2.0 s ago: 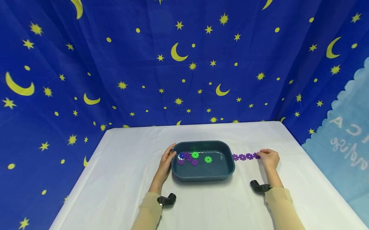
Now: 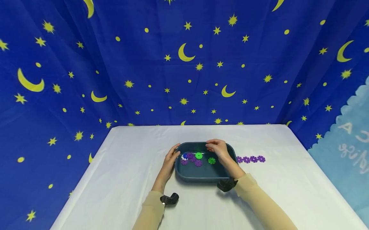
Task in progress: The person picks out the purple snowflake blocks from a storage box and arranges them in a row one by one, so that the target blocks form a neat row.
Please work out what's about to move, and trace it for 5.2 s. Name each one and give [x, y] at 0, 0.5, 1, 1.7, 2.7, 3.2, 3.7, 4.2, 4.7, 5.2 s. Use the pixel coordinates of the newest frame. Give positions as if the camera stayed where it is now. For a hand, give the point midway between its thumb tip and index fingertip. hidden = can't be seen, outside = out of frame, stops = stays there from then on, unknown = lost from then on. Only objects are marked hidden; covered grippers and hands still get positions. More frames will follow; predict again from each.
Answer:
purple snowflake block: [198, 163] [198, 163] [198, 163] [198, 163] [200, 157] [212, 153] [228, 149] [251, 148] [268, 152] [268, 156]
right hand: [205, 144] [198, 155] [197, 161] [196, 163] [201, 153] [213, 149] [229, 145] [254, 144] [270, 148] [269, 154]

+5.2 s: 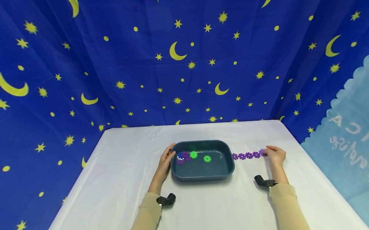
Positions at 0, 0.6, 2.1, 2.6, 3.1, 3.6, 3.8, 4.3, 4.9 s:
right hand: [264, 150] [266, 149] [238, 139] [218, 139] [198, 141] [188, 149] [187, 153] [186, 158] [186, 159]

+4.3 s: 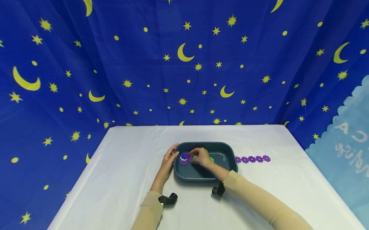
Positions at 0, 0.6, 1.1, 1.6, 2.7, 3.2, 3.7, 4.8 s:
purple snowflake block: [190, 159] [190, 159] [192, 158] [205, 150] [253, 143] [269, 148] [273, 155] [272, 158]
right hand: [189, 159] [189, 160] [193, 154] [206, 146] [254, 141] [272, 146] [275, 152] [270, 145]

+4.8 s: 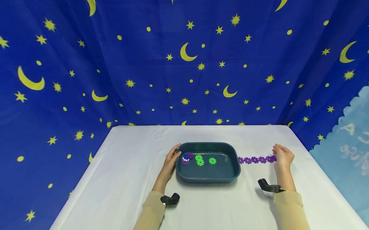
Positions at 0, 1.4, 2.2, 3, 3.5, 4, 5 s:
purple snowflake block: [190, 157] [190, 157] [190, 157] [189, 155] [188, 156] [188, 158] [198, 150]
right hand: [274, 146] [210, 140] [193, 151] [188, 156] [186, 157] [185, 159] [197, 147]

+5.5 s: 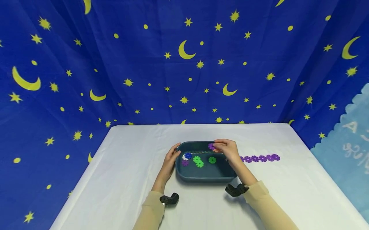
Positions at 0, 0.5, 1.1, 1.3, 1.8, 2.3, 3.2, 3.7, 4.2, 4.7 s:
purple snowflake block: [212, 146] [234, 144] [264, 143] [274, 145] [283, 150] [283, 155] stops
right hand: [213, 144] [234, 141] [266, 141] [276, 143] [285, 151] [286, 155] [286, 153] [279, 144] [260, 138] [236, 141]

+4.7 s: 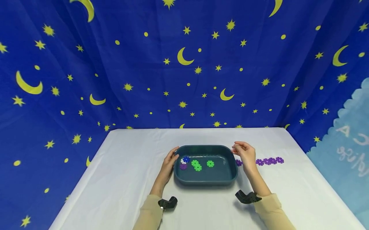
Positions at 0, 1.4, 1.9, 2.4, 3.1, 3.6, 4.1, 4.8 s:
purple snowflake block: [183, 167] [182, 170] [183, 176] [184, 177] [186, 176] [206, 160] [241, 147] [276, 152]
right hand: [233, 144] [180, 166] [182, 170] [179, 176] [183, 175] [205, 156] [241, 145] [279, 151]

